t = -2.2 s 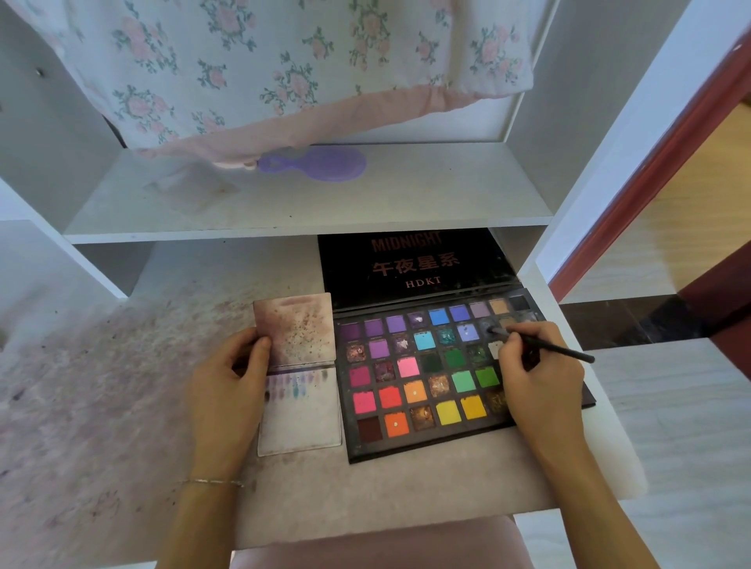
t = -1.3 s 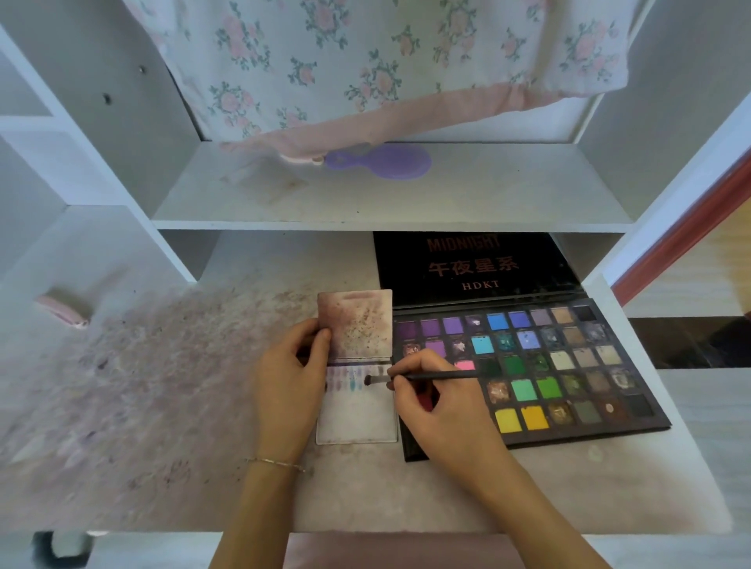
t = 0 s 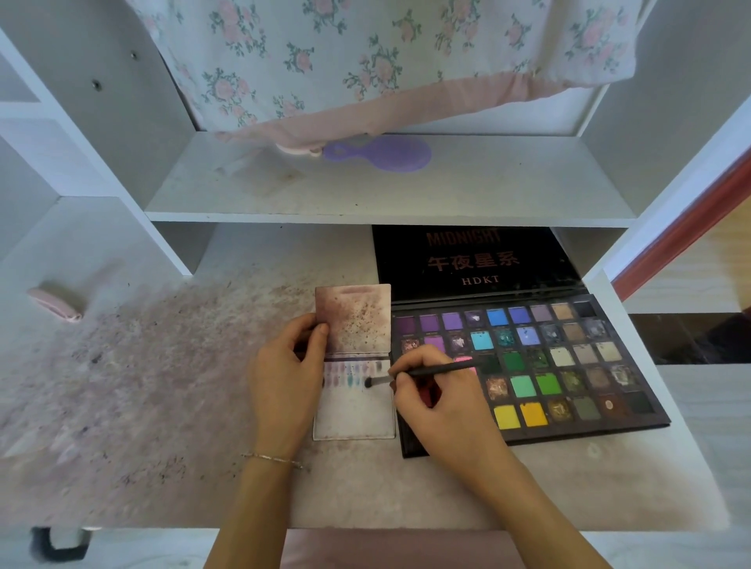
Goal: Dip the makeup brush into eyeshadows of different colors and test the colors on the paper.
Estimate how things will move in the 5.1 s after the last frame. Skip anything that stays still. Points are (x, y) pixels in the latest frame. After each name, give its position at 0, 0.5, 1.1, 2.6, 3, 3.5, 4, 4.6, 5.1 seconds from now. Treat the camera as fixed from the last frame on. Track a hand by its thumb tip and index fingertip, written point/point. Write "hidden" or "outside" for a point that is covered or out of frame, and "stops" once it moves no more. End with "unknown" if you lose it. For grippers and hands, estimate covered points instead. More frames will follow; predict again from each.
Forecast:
black-handled makeup brush: (422, 372) (504, 359) (636, 353) (539, 357) (434, 366) (425, 371) (425, 372) (447, 371) (503, 363)
right hand: (389, 374)/(385, 376) (459, 348)/(449, 342) (601, 336)/(603, 331) (492, 348)/(495, 348) (398, 365)/(399, 370) (394, 374)/(389, 373) (394, 374)/(389, 375) (405, 366)/(401, 366) (462, 348)/(449, 339)

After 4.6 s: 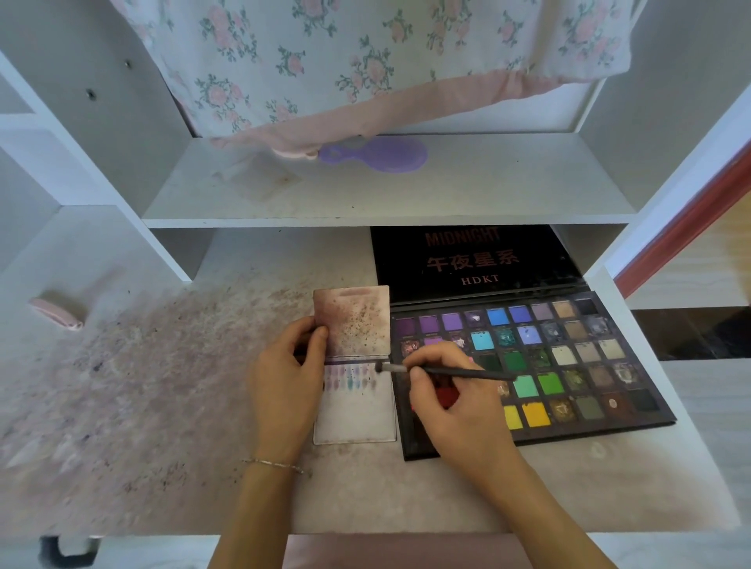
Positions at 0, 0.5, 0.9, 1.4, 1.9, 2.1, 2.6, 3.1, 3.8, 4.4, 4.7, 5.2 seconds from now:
black-handled makeup brush: (446, 372) (503, 363) (638, 362) (649, 351) (653, 351) (648, 349) (652, 356) (513, 363) (432, 377) (429, 377) (431, 377) (441, 380)
right hand: (404, 368)/(400, 368) (461, 349)/(448, 340) (591, 337)/(597, 330) (613, 335)/(613, 327) (614, 337)/(617, 329) (612, 338)/(612, 329) (605, 335)/(606, 326) (466, 351)/(461, 349) (399, 376)/(394, 380) (398, 376)/(393, 378) (398, 377)/(393, 377) (403, 375)/(399, 382)

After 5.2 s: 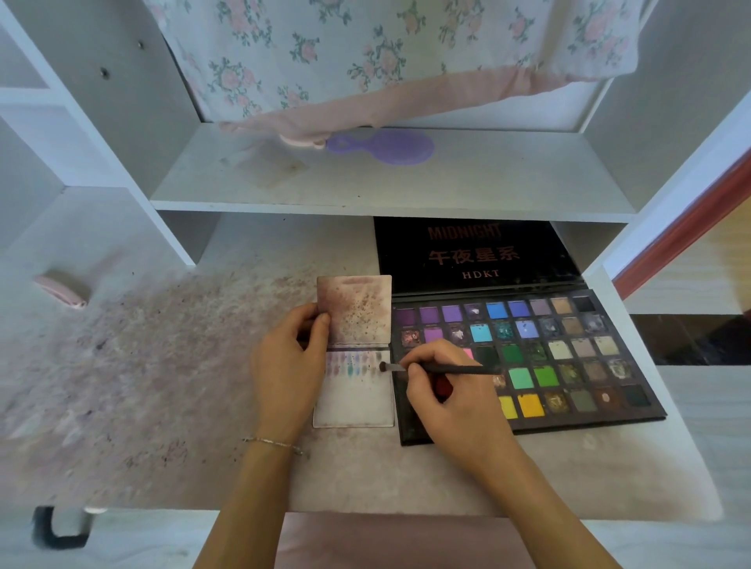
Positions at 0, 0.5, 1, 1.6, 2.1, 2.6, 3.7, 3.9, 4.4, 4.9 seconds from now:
black-handled makeup brush: (440, 368) (461, 346) (480, 344) (464, 353) (470, 352) (383, 362) (371, 378) (370, 378) (370, 380) (400, 369)
right hand: (403, 363)/(399, 368) (423, 334)/(413, 331) (447, 333)/(436, 341) (435, 345)/(426, 348) (434, 344)/(428, 338) (357, 363)/(353, 365) (343, 380)/(344, 385) (343, 379)/(344, 384) (343, 381)/(342, 385) (375, 358)/(353, 342)

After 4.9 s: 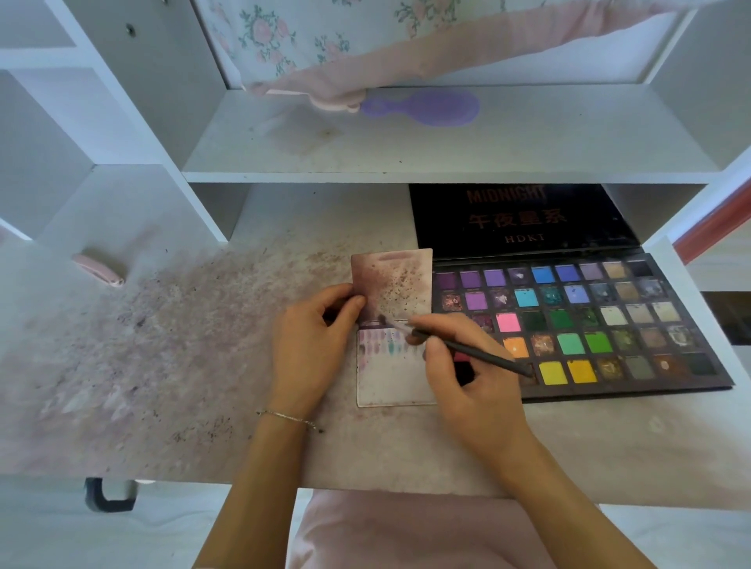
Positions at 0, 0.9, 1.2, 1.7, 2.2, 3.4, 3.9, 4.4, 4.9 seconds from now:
black-handled makeup brush: (455, 346) (546, 320) (550, 321) (556, 318) (431, 350) (424, 354) (424, 357) (475, 335) (596, 323)
right hand: (426, 335)/(403, 317) (510, 318)/(499, 321) (511, 315)/(500, 316) (510, 314)/(509, 310) (396, 349)/(395, 358) (392, 357)/(392, 357) (393, 358)/(393, 362) (434, 322)/(423, 306) (538, 302)/(537, 301)

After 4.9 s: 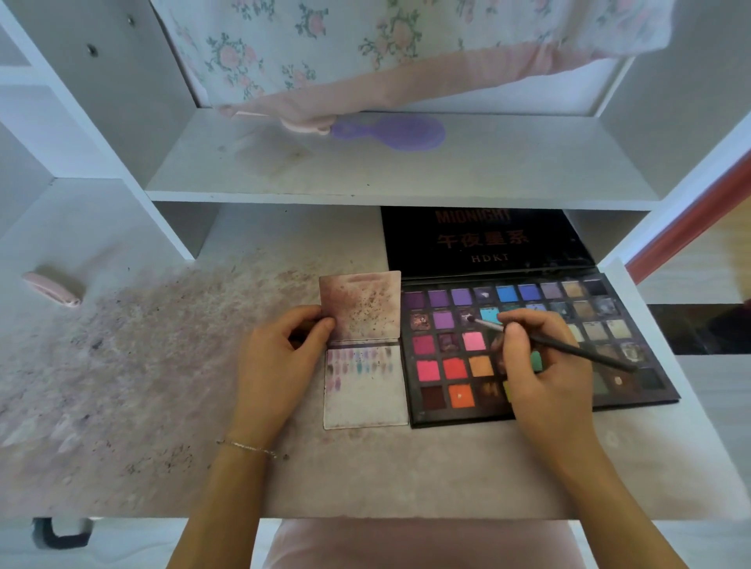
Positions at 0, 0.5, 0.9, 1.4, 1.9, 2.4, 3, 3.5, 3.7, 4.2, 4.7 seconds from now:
black-handled makeup brush: (552, 343) (535, 353) (538, 349) (545, 354) (410, 365) (401, 372) (401, 372) (400, 373) (402, 374) (457, 348) (600, 337)
right hand: (500, 322)/(497, 322) (490, 340)/(491, 348) (494, 340)/(497, 349) (498, 339)/(495, 342) (376, 366)/(372, 367) (368, 376)/(367, 378) (368, 376)/(367, 376) (368, 376)/(367, 380) (368, 377)/(367, 378) (425, 336)/(406, 322) (547, 323)/(545, 324)

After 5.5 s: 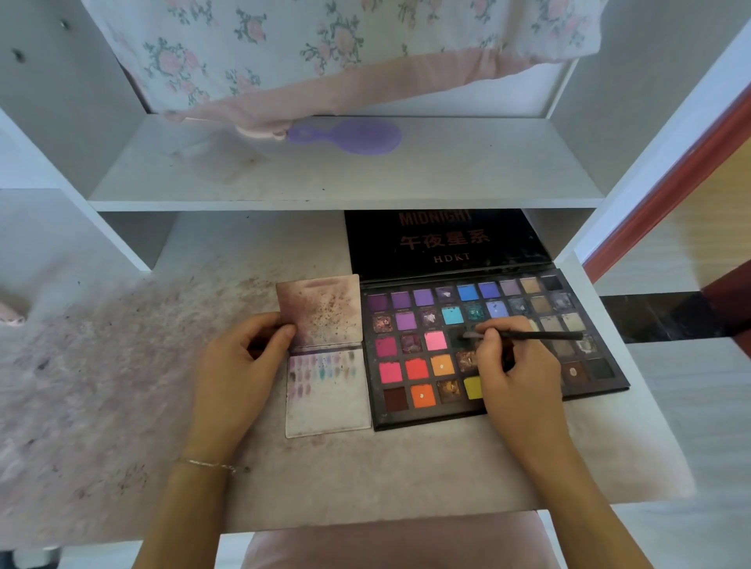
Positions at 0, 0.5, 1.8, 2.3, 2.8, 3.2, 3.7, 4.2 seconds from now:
black-handled makeup brush: (522, 336) (527, 338) (366, 370) (365, 371) (366, 371) (373, 370) (432, 368) (559, 341)
right hand: (483, 332)/(474, 336) (484, 332)/(477, 335) (334, 379)/(326, 377) (334, 382)/(326, 381) (331, 379)/(326, 379) (337, 379)/(330, 381) (390, 356)/(372, 345) (513, 330)/(508, 326)

